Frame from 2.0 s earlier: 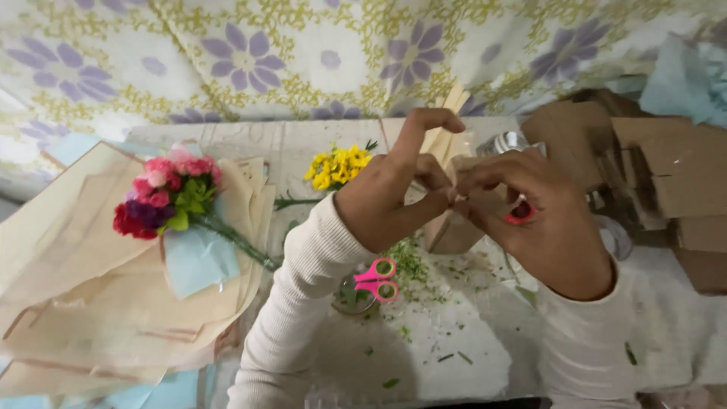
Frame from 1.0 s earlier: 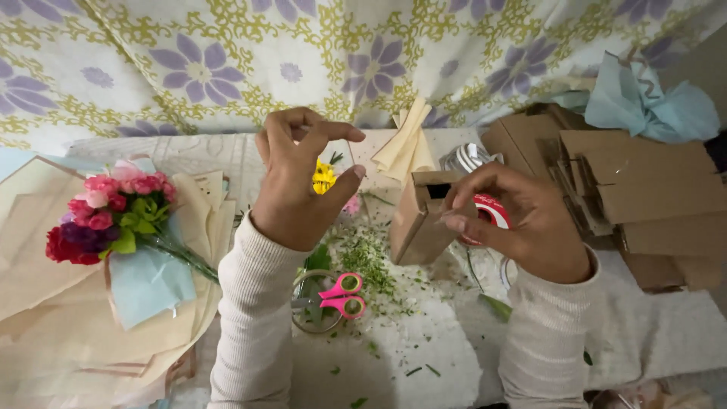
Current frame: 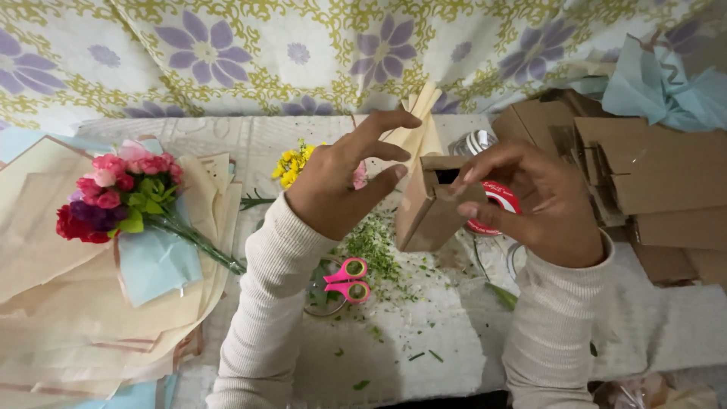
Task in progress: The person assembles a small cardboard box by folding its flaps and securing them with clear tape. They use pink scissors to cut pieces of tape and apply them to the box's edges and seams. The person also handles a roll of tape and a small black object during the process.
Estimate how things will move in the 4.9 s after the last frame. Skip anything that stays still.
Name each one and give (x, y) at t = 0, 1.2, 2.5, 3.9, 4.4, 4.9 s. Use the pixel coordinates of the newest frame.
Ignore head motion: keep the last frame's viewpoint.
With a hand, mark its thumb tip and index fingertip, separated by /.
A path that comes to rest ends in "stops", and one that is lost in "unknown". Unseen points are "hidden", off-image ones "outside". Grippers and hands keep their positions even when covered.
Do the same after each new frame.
piece of clear tape: (457, 199) (474, 175) (503, 160) (448, 158) stops
left hand: (398, 170)/(415, 128) (439, 182)/(446, 133) (411, 171)/(405, 135) (415, 150)/(415, 124) (429, 157)/(427, 147) (420, 147)/(427, 138)
right hand: (462, 208)/(472, 181) (492, 177)/(529, 152) (496, 161)/(540, 143) (468, 170)/(484, 137) (477, 158)/(492, 136) (479, 174)/(487, 164)

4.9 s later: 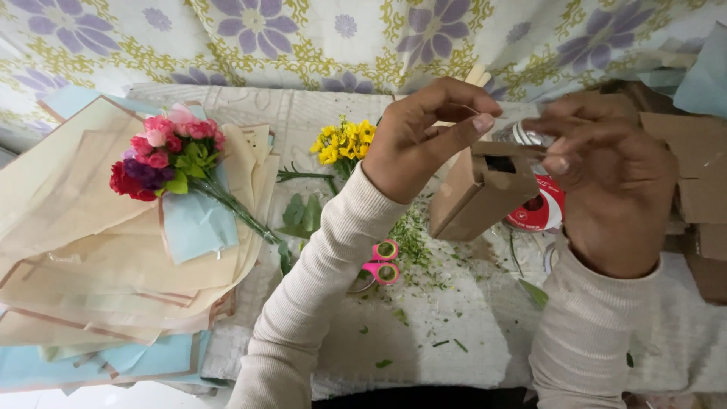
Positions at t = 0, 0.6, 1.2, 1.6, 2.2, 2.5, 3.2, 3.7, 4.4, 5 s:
piece of clear tape: (517, 132) (518, 143) (520, 143) (521, 143) (523, 139) (516, 131) (532, 130) (579, 126) (513, 143) (488, 145)
left hand: (486, 122)/(494, 113) (498, 140)/(508, 124) (499, 143)/(511, 130) (500, 147)/(510, 130) (511, 152)/(507, 119) (506, 154)/(508, 122) (497, 177)/(500, 138) (469, 132)/(466, 152) (480, 202)/(477, 138) (476, 202)/(476, 129)
right hand: (546, 156)/(557, 146) (541, 157)/(552, 134) (542, 155)/(545, 135) (541, 150)/(543, 134) (537, 139)/(542, 121) (523, 133)/(558, 86) (550, 118)/(561, 119) (607, 124)/(617, 116) (524, 134)/(524, 127) (498, 136)/(497, 126)

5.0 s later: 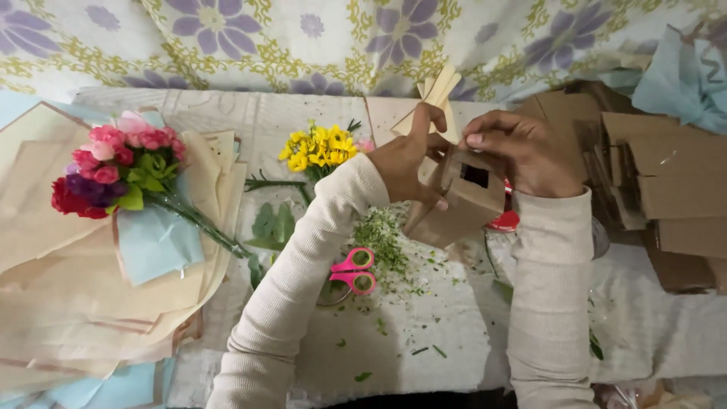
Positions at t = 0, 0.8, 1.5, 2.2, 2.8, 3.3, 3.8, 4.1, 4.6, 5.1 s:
small brown cardboard box: (457, 199) (465, 200) (464, 200) (459, 204) (466, 204) (472, 197) (466, 204) stops
left hand: (448, 210)/(445, 137) (443, 223)/(468, 154) (459, 203)/(455, 183) (450, 186)/(454, 186) (453, 189)/(454, 193) (457, 191)/(468, 184) (452, 199)/(456, 180) (461, 195)/(454, 158) (445, 194)/(447, 179) (460, 202)/(467, 177)
right hand: (467, 144)/(466, 133) (467, 143)/(462, 131) (458, 147)/(460, 130) (447, 166)/(456, 131) (449, 149)/(446, 136) (451, 136)/(450, 128) (456, 130)/(453, 131) (445, 143)/(443, 136) (445, 142)/(451, 124) (450, 138)/(456, 124)

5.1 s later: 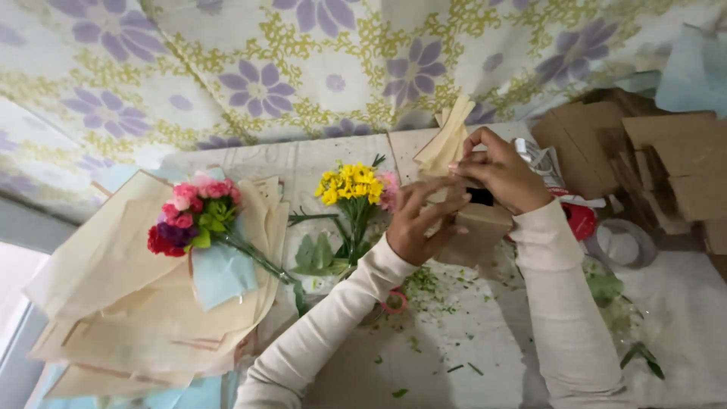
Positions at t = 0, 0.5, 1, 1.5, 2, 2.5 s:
right hand: (455, 167)/(460, 153) (454, 164)/(457, 150) (468, 194)/(461, 172) (461, 183)/(461, 192) (463, 184)/(471, 195) (460, 199)/(467, 205)

